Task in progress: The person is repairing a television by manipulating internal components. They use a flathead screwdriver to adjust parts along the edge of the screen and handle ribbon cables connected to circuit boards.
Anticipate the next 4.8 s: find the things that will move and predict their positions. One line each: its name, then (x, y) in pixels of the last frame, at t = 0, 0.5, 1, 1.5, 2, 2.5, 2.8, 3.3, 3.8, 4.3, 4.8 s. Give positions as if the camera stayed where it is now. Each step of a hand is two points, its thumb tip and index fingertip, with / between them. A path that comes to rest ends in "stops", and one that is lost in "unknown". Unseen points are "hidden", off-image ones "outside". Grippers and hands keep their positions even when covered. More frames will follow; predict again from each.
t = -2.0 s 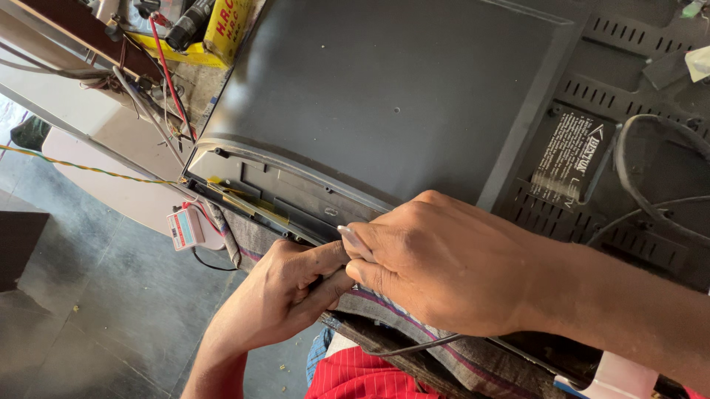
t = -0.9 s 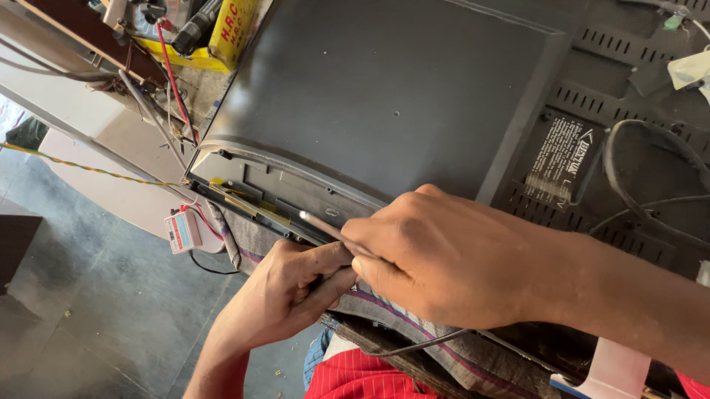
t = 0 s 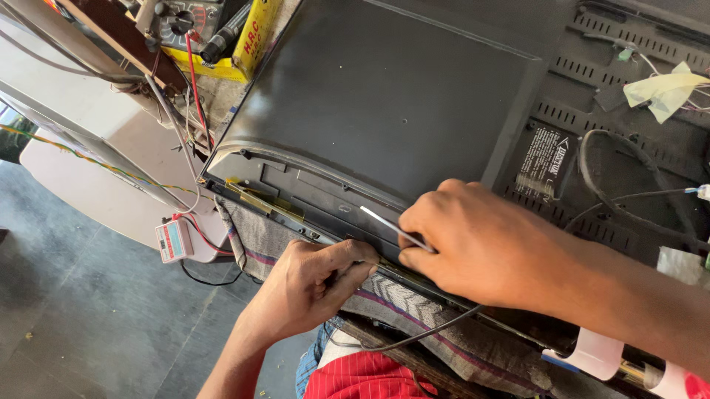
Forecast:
metal scalpel: (410, 237) (379, 228) (376, 227) (366, 232) (365, 236) (402, 262) (400, 261) (401, 261) (400, 264) (401, 261) (407, 257)
right hand: (398, 258)/(420, 244) (387, 260)/(415, 248) (385, 262)/(416, 252) (400, 250)/(406, 244) (400, 252)/(403, 250) (412, 274)/(426, 273) (411, 277)/(433, 278) (406, 275)/(426, 270) (410, 281)/(423, 269) (412, 280)/(420, 264) (417, 269)/(425, 255)

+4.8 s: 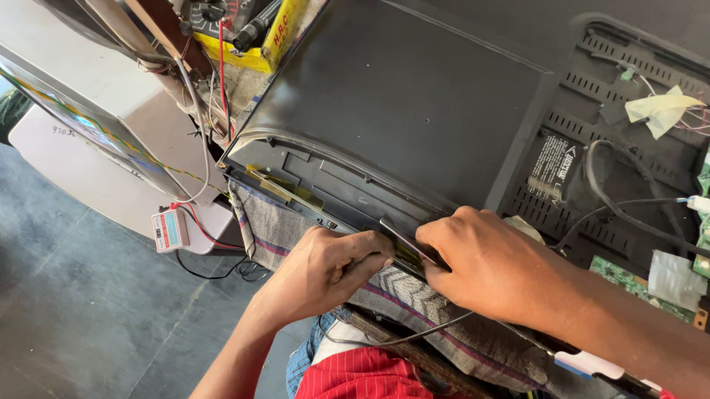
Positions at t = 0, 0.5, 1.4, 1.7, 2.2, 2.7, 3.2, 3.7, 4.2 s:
metal scalpel: (419, 250) (441, 240) (452, 267) (441, 283) (484, 224) (342, 171) (328, 179) (318, 183) (323, 196)
left hand: (381, 263)/(386, 253) (367, 260)/(379, 233) (260, 193)/(260, 160) (261, 190)/(259, 169) (297, 187)/(260, 173) (293, 186)/(250, 170) (292, 187)/(259, 177) (292, 191)/(262, 178) (291, 193)/(262, 178)
right hand: (429, 262)/(437, 249) (447, 257)/(465, 257) (450, 272)/(454, 258) (446, 286)/(451, 268) (436, 226)/(418, 212) (315, 186)/(297, 175) (312, 196)/(294, 187) (304, 198)/(285, 185) (302, 200)/(280, 179)

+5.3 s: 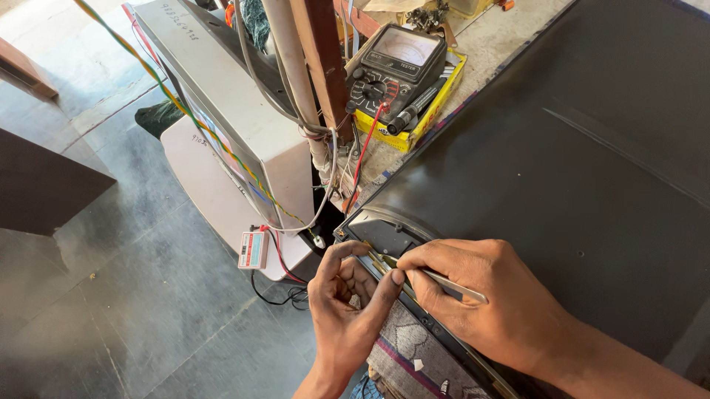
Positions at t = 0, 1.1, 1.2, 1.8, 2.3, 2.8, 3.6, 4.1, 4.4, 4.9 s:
metal scalpel: (435, 277) (387, 264) (388, 265) (437, 291) (438, 292) (435, 291) (434, 282) stops
long narrow circuit board strip: (446, 328) (384, 269) (384, 268) (413, 295) (414, 296) (445, 328) stops
right hand: (411, 281)/(402, 272) (430, 344)/(403, 295) (433, 354)/(405, 294) (416, 296)/(401, 276) (415, 293)/(403, 281) (405, 290)/(397, 275) (410, 284)/(397, 268) (408, 280)/(398, 266) stops

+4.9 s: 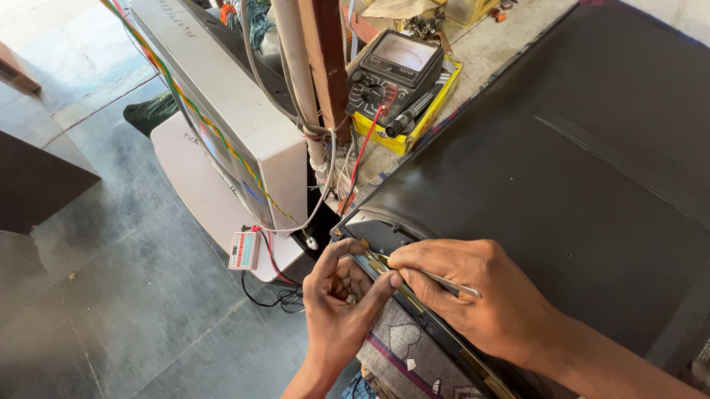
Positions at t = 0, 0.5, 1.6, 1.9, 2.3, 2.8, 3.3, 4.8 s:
metal scalpel: (430, 275) (431, 274) (406, 223) (390, 223) (391, 226) (394, 216) (398, 216) (399, 220)
long narrow circuit board strip: (444, 326) (444, 325) (446, 322) (417, 309) (438, 322) (437, 320) (439, 323) (405, 299)
left hand: (397, 276)/(369, 250) (397, 274)/(369, 249) (379, 267)/(371, 249) (356, 240)/(345, 235) (367, 240)/(352, 240) stops
right hand: (406, 277)/(395, 260) (407, 275)/(396, 259) (400, 258)/(390, 239) (401, 273)/(376, 240) (392, 255)/(372, 238) (387, 254)/(378, 235) (392, 253)/(384, 242) (380, 256)/(383, 245)

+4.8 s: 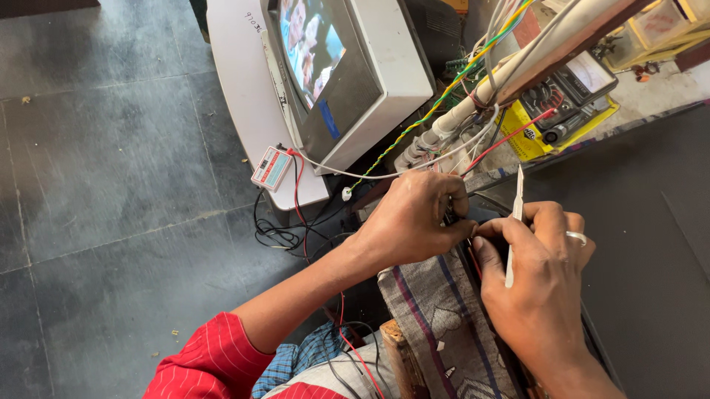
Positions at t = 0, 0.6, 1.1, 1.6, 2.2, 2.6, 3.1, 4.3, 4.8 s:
metal scalpel: (516, 222) (514, 221) (512, 229) (526, 239) (515, 251) (516, 255) (527, 292) (534, 314) (499, 269)
long narrow circuit board strip: (488, 294) (483, 291) (488, 295) (493, 300) (486, 285) (481, 273) (493, 291) (513, 329) (483, 304)
left hand: (468, 230)/(453, 218) (466, 226)/(453, 217) (467, 226)/(454, 220) (454, 232)/(488, 218) (472, 232)/(478, 230) (459, 234)/(481, 224) (447, 231)/(480, 230) (483, 257)/(471, 228) (472, 260)/(455, 233)
right hand: (476, 245)/(483, 237) (476, 247)/(482, 237) (481, 248)/(483, 231) (493, 247)/(493, 231) (488, 267)/(490, 253) (486, 271)/(496, 252) (507, 307)/(515, 283) (519, 312)/(518, 285) (506, 320)/(509, 284)

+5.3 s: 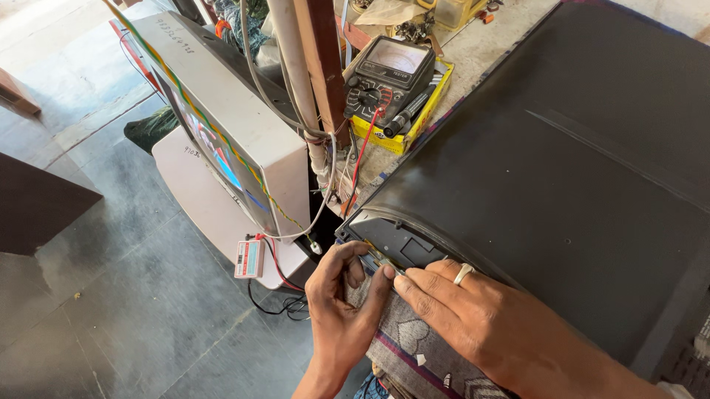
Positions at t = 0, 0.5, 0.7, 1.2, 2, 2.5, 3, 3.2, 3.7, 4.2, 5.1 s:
metal scalpel: (385, 259) (389, 263) (388, 262) (388, 258) (391, 265) (388, 261) (385, 257) (390, 256) (386, 258) (389, 266) (436, 278)
long narrow circuit board strip: (382, 264) (380, 260) (379, 260) (405, 285) (385, 259) (381, 259) (402, 285) (412, 292) (404, 288) (383, 261) (416, 293)
right hand: (443, 347)/(401, 276) (437, 329)/(400, 273) (433, 325)/(397, 267) (419, 292)/(397, 262) (438, 335)/(403, 275) (439, 321)/(397, 271) (416, 295)/(395, 261) (415, 280)/(400, 257) (416, 291)/(393, 263) (430, 317)/(394, 274) (415, 272)/(403, 252)

